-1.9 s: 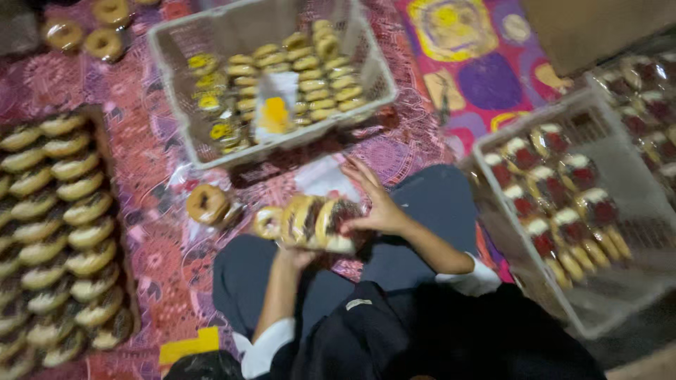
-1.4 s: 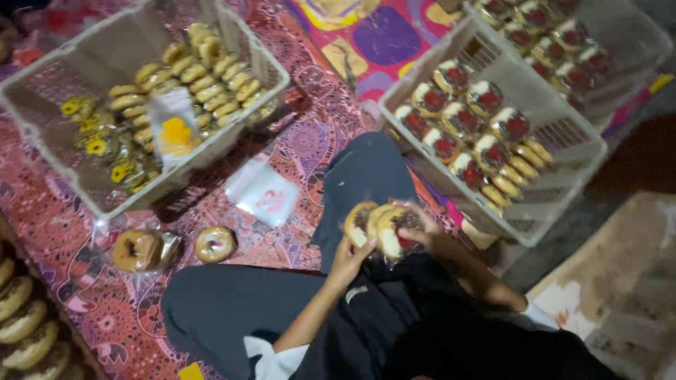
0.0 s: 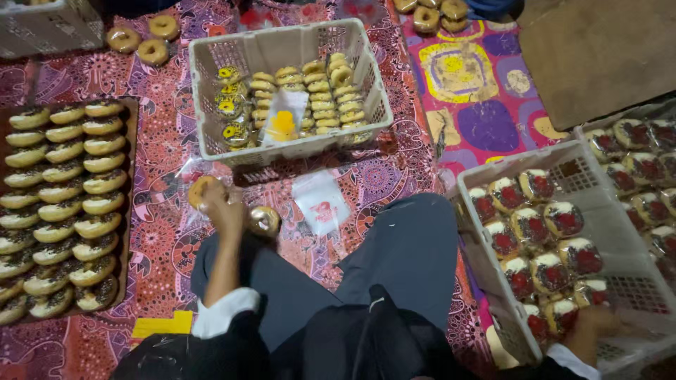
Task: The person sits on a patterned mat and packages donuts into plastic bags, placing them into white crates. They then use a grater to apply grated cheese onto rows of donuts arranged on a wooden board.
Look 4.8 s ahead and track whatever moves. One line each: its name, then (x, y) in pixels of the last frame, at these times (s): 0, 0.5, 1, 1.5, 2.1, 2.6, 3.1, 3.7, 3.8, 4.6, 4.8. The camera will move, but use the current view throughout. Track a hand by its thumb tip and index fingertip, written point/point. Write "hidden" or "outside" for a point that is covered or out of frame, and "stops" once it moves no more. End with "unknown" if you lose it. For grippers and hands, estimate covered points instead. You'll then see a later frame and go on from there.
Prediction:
wrapped donut: (203, 191) (195, 202) (421, 214) hidden hidden hidden hidden hidden hidden hidden hidden
wrapped donut: (220, 218) (220, 218) (337, 244) (393, 233) hidden hidden hidden hidden hidden hidden hidden
wrapped donut: (263, 222) (263, 222) (263, 222) (263, 222) (264, 225) (491, 186) hidden hidden hidden hidden hidden
wrapped donut: hidden hidden (218, 210) (218, 210) (218, 210) (218, 210) (220, 207) (420, 224) (478, 185) (545, 177) (533, 161)
left hand: (238, 193)/(228, 194) (212, 203)/(191, 191) (334, 251)/(342, 254) (392, 249)/(391, 234) (273, 218)/(266, 210) (261, 201)/(240, 191) (227, 205)/(217, 211) (354, 242)/(369, 244) (331, 244)/(338, 239) (290, 258)/(295, 253) (291, 258)/(296, 252)
right hand: (612, 277)/(623, 276) (544, 238)/(550, 222) (433, 219)/(445, 205) (431, 224)/(438, 199) (506, 218)/(525, 211) (512, 181)/(515, 173) (510, 178)/(522, 190) (435, 218)/(433, 204) (504, 184)/(503, 181) (550, 172)/(559, 178) (532, 166)/(541, 179)

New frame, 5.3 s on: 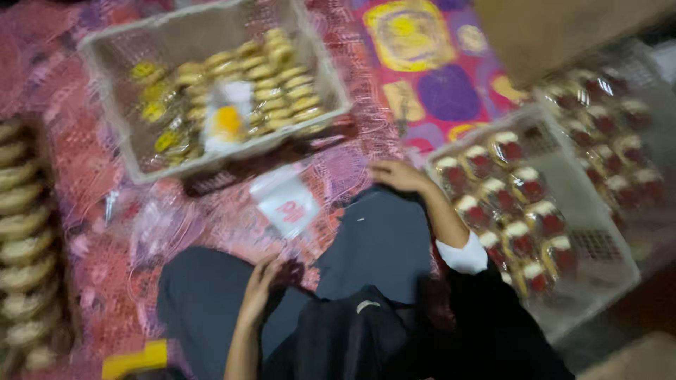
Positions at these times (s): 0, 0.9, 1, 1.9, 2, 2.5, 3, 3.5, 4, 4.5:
stack of clear plastic bags: (285, 202) (279, 190) (281, 189) (298, 186) (280, 196) (276, 192) stops
white mesh lid with radial spokes: hidden hidden hidden hidden hidden hidden hidden hidden outside (382, 22)
left hand: (273, 262)/(278, 253) (279, 218)/(278, 212) (274, 202)/(266, 196) (248, 187)/(238, 179) (247, 186)/(238, 178) (242, 187)/(235, 179) (239, 186)/(235, 179) (237, 184)/(235, 177) (239, 187)/(239, 182) (244, 189)/(240, 184)
right hand: (372, 175)/(368, 165) (290, 173)/(293, 176) (282, 174)/(292, 175) (297, 185)/(300, 184) (278, 196)/(287, 186) (303, 179)/(313, 177) (383, 162)/(389, 156) (375, 161)/(377, 160) (410, 141)/(421, 133) (363, 124)/(379, 94)

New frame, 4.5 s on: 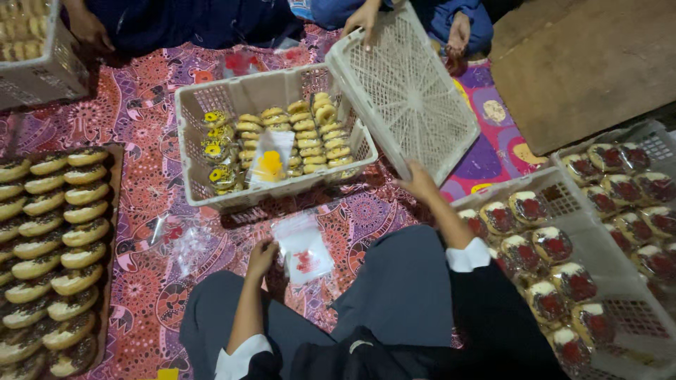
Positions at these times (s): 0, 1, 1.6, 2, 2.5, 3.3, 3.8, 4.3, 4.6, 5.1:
white crate of red-topped donuts: (560, 274) (560, 274) (560, 274) (560, 274) (560, 274) (551, 274) (548, 269) (543, 262) (546, 263) (560, 266)
white crate of red-topped donuts: (625, 195) (625, 195) (625, 195) (625, 195) (625, 195) (625, 195) (625, 195) outside outside outside
white mesh lid with radial spokes: (407, 97) (574, 101) outside outside outside outside outside outside outside outside
left hand: (278, 238)/(275, 234) (281, 242)/(273, 235) (298, 237)/(296, 235) (282, 238)/(280, 236) (288, 242)/(282, 236) (490, 323)/(493, 303) (488, 324)/(492, 312) (492, 327)/(495, 313) stops
right hand: (390, 181)/(405, 155) (642, 206)/(647, 186) (652, 259)/outside outside outside (639, 247)/(642, 253) (629, 224)/(640, 216) (613, 226)/(631, 212) (660, 254)/(675, 248) (668, 304)/outside

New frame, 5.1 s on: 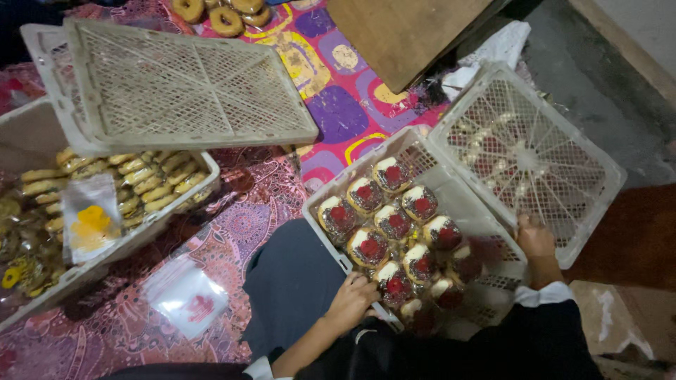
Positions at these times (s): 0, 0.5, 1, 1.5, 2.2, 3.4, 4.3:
white crate of red-topped donuts: (414, 234) (417, 237) (414, 237) (409, 242) (411, 263) (563, 233) (563, 180)
white crate of red-topped donuts: (520, 169) (520, 166) (525, 149) (522, 153) (473, 199) stops
white mesh lid with radial spokes: (527, 160) (526, 155) (538, 138) (535, 149) (417, 244) stops
left hand: (376, 320)/(374, 304) (374, 318)/(376, 303) (376, 318)/(379, 304) (380, 323)/(386, 303) (353, 288)/(352, 286) (463, 231)/(466, 215) (293, 297)/(307, 284)
right hand: (507, 223)/(516, 212) (495, 218)/(503, 190) (492, 189)/(507, 172) (507, 175)/(527, 167) (466, 221)/(483, 216) (473, 273)/(504, 254) (524, 221)/(540, 219)

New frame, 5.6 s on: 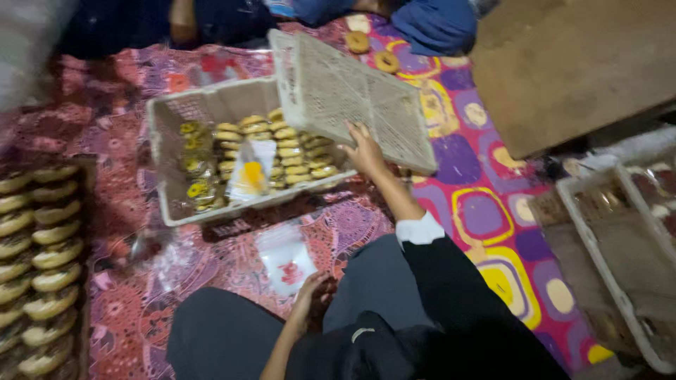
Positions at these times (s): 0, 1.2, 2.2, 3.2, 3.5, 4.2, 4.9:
grayish mesh crate lid: (354, 100) (372, 107) (372, 107) (372, 107) (360, 106) (453, 67) (500, 91)
stack of white mesh lids: hidden hidden hidden hidden hidden (418, 73) (511, 99)
empty white plastic crate: (26, 47) (207, 146) (519, 297) (467, 266) stops
left hand: (323, 273)/(327, 269) (210, 271)/(176, 247) (442, 340)/(448, 316) (274, 298)/(279, 287) (251, 273)/(257, 266) (233, 278)/(240, 270) (240, 266)/(248, 256)
right hand: (342, 144)/(347, 129) (355, 224)/(353, 210) (552, 365)/(558, 355) (298, 209)/(298, 207) (306, 153)/(326, 122) (480, 58)/(504, 36) (547, 127)/(557, 130)

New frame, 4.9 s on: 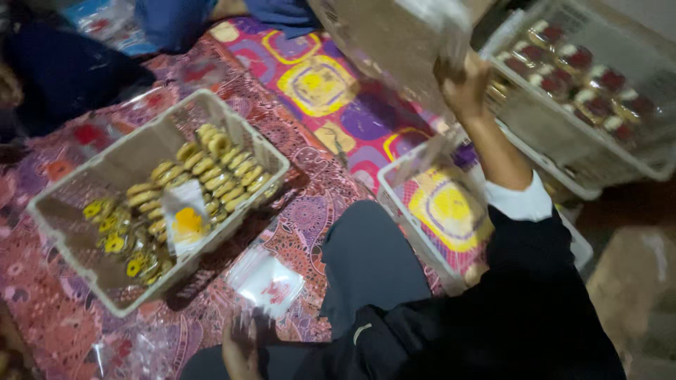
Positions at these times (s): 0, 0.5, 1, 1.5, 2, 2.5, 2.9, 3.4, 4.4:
grayish mesh crate lid: (391, 47) (377, 182) (384, 196) (456, 160) outside hidden hidden hidden hidden
stack of white mesh lids: (396, 53) (402, 209) (407, 215) (415, 219) (397, 217) (413, 210) (414, 200) (659, 157) outside
left hand: (229, 320)/(233, 306) (276, 230)/(307, 231) (324, 250)/(318, 240) (327, 252)/(326, 244) (333, 247)/(332, 238) (316, 252)/(315, 241) (321, 261)/(314, 240) (285, 243)/(294, 226) (290, 252)/(293, 241)
right hand: (440, 64)/(450, 63) (464, 258)/(450, 245) (484, 226)/(486, 219) (579, 214)/(578, 209) outside (530, 238)/(536, 225) (474, 237)/(462, 234) outside outside

